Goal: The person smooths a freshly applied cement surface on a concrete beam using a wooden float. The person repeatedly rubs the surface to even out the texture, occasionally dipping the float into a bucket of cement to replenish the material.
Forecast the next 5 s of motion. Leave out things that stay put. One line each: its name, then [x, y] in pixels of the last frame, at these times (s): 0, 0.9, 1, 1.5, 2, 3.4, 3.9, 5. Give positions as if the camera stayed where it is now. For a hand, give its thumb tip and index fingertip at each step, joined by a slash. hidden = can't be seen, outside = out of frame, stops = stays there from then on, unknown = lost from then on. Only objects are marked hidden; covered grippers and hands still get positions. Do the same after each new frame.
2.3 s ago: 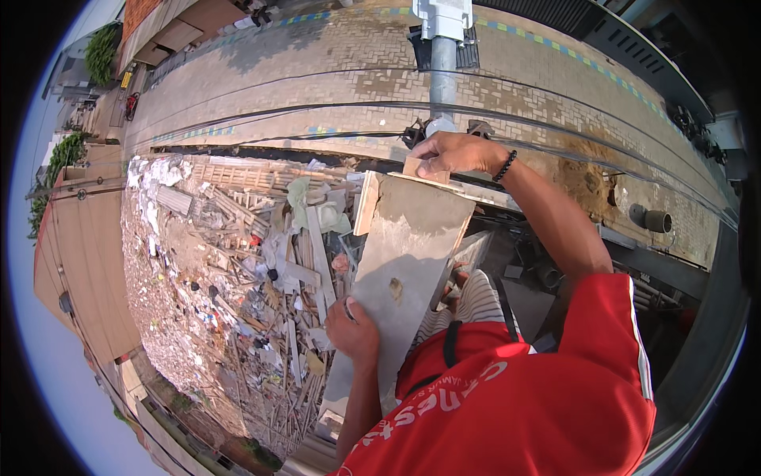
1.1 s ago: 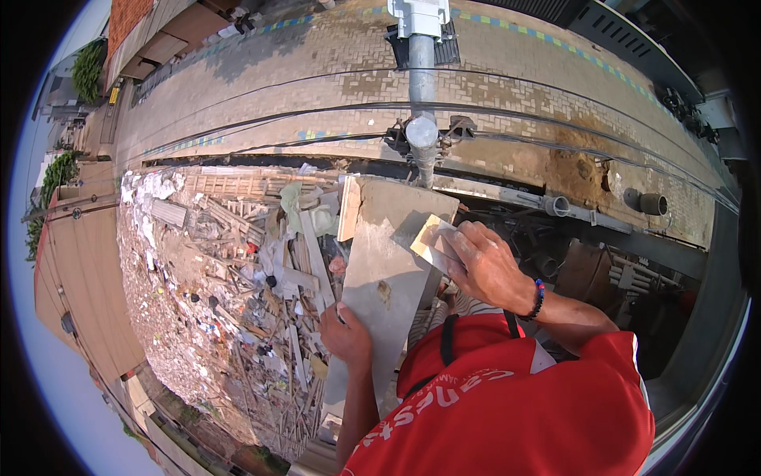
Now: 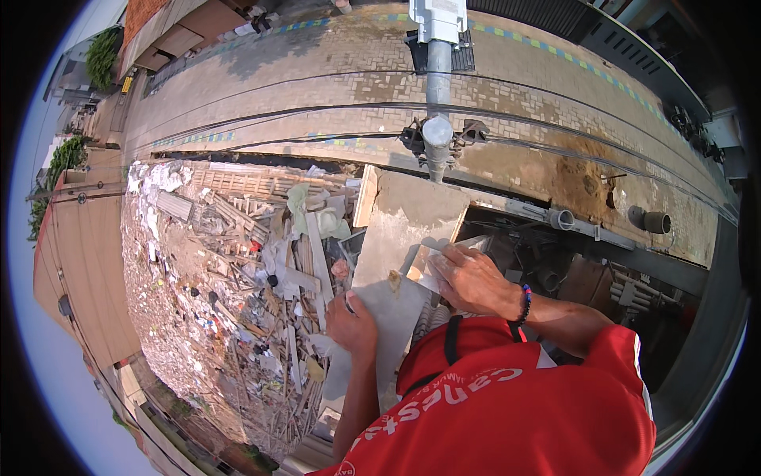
wooden float: [429, 269] [451, 223] [443, 257] [451, 226] [441, 248] [434, 200] [416, 239] [408, 188]
right hand: [446, 272]/[440, 250] [462, 245]/[461, 219] [456, 273]/[450, 246] [463, 247]/[461, 219] [450, 268]/[450, 243] [444, 221]/[444, 197] [431, 247]/[424, 225] [422, 194]/[415, 177]

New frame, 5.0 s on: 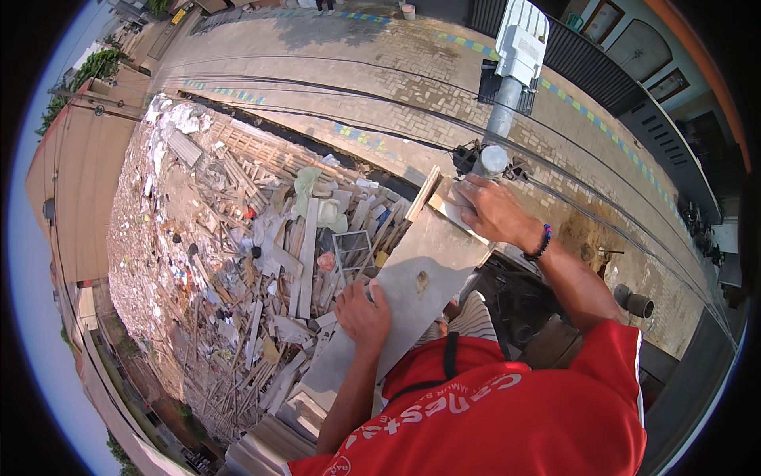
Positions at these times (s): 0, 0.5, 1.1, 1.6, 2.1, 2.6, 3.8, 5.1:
wooden float: [453, 202] [455, 233] [457, 255] [448, 255] [453, 242] [467, 240] [507, 255] [456, 258]
right hand: [465, 212]/[462, 194] [464, 252]/[463, 227] [464, 269]/[463, 244] [457, 265]/[459, 242] [456, 258]/[461, 231] [468, 257]/[472, 232] [513, 253]/[500, 241] [464, 270]/[466, 245]

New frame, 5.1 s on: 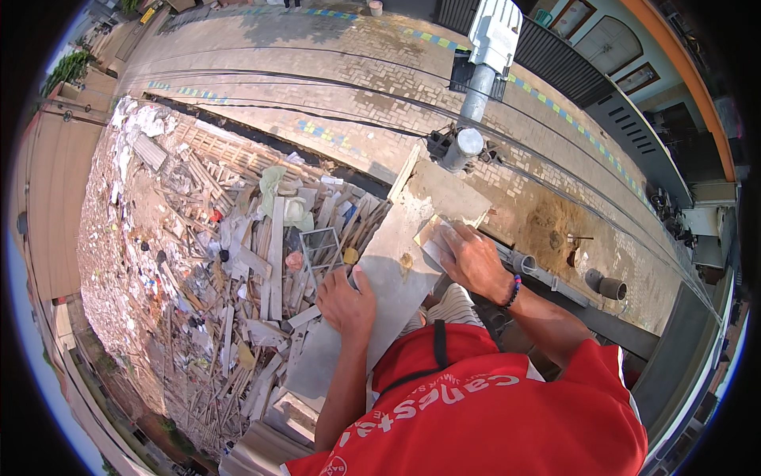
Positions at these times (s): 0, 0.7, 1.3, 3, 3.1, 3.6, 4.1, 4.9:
wooden float: [436, 239] [433, 236] [421, 251] [424, 226] [429, 231] [444, 187] [440, 195] [432, 204]
right hand: [446, 252]/[446, 226] [439, 250]/[443, 227] [432, 260]/[431, 236] [438, 232]/[429, 207] [443, 230]/[435, 205] [449, 196]/[446, 172] [446, 204]/[439, 182] [443, 211]/[435, 187]

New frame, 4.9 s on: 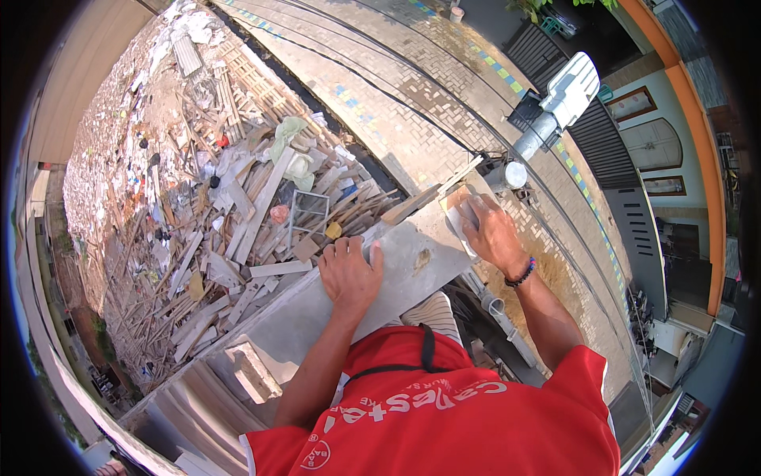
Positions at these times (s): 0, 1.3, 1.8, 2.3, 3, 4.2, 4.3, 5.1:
wooden float: [461, 214] [441, 238] [458, 204] [448, 245] [466, 234] [437, 269] [483, 240] [528, 282]
small dark-handled trowel: [367, 253] [348, 252] [348, 250] [351, 253] [356, 252] [341, 228] [355, 222] hidden
left hand: [375, 247]/[358, 244] [358, 244]/[343, 240] [358, 243]/[344, 240] [362, 246]/[347, 242] [364, 245]/[350, 241] [347, 234]/[336, 229] [360, 228]/[347, 218] [364, 240]/[342, 232]
right hand: [469, 225]/[470, 201] [451, 251]/[456, 229] [458, 229]/[462, 212] [455, 255]/[462, 233] [461, 250]/[470, 227] [441, 289]/[449, 270] [472, 261]/[486, 243] [526, 291]/[533, 268]

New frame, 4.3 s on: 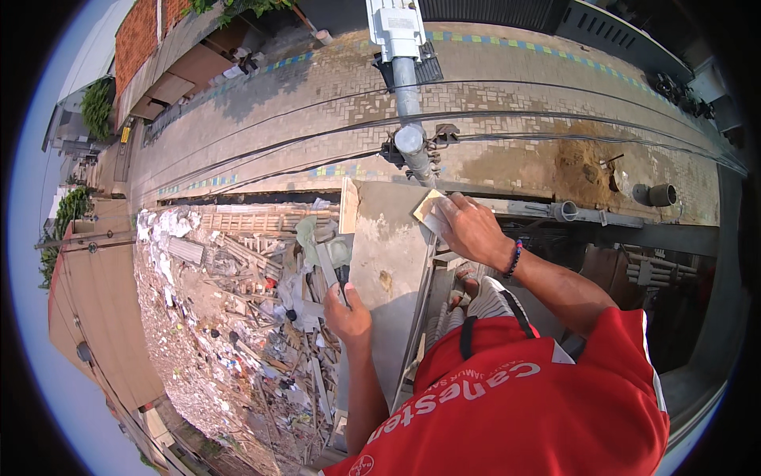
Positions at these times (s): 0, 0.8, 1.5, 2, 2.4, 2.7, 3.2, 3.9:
wooden float: [434, 213] [489, 213] [400, 190] [468, 182] [412, 199] [484, 195] [444, 204] [441, 213]
left hand: [347, 289]/[338, 288] [353, 296]/[344, 299] [353, 312]/[339, 317] [354, 318]/[337, 323] [350, 315]/[338, 321] [352, 324]/[337, 330] [351, 320]/[340, 325] [350, 322]/[332, 328]
right hand: [442, 236]/[440, 213] [489, 225]/[487, 195] [398, 188]/[387, 181] [467, 186]/[456, 172] [415, 199]/[401, 186] [482, 195]/[474, 187] [439, 198]/[439, 195] [431, 205]/[427, 202]

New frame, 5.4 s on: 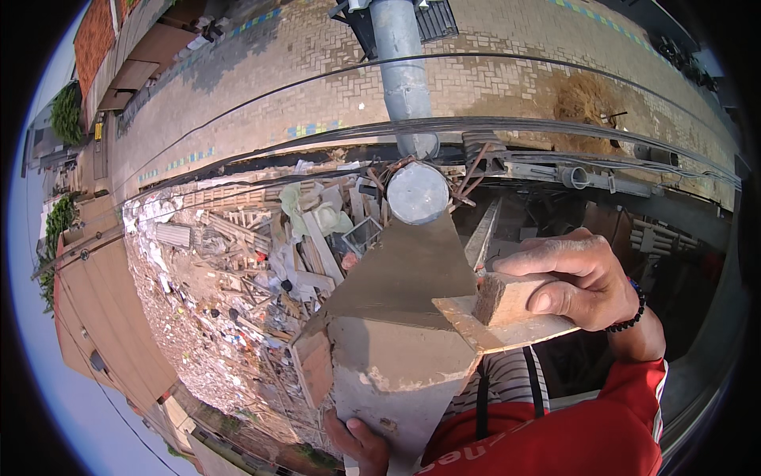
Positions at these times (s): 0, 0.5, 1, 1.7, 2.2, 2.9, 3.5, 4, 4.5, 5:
wooden float: [505, 311] [466, 217] [459, 227] [474, 342] [465, 216] [473, 244] [486, 306] [451, 272] [429, 252] [415, 238]
left hand: [352, 421]/[330, 407] [351, 423]/[327, 411] [353, 425]/[329, 414] [349, 419]/[342, 405] [344, 423]/[330, 408] [355, 425]/[331, 415] [349, 425]/[339, 408] [349, 430]/[331, 416] [354, 429]/[336, 414] [355, 424]/[348, 414]
right hand: [524, 300]/[494, 265] [455, 207]/[454, 201] [438, 217]/[433, 204] [486, 318]/[459, 291] [456, 206]/[454, 197] [435, 210]/[430, 204] [503, 294]/[479, 268] [459, 203]/[453, 196] [442, 192]/[429, 183] [420, 232]/[413, 212]

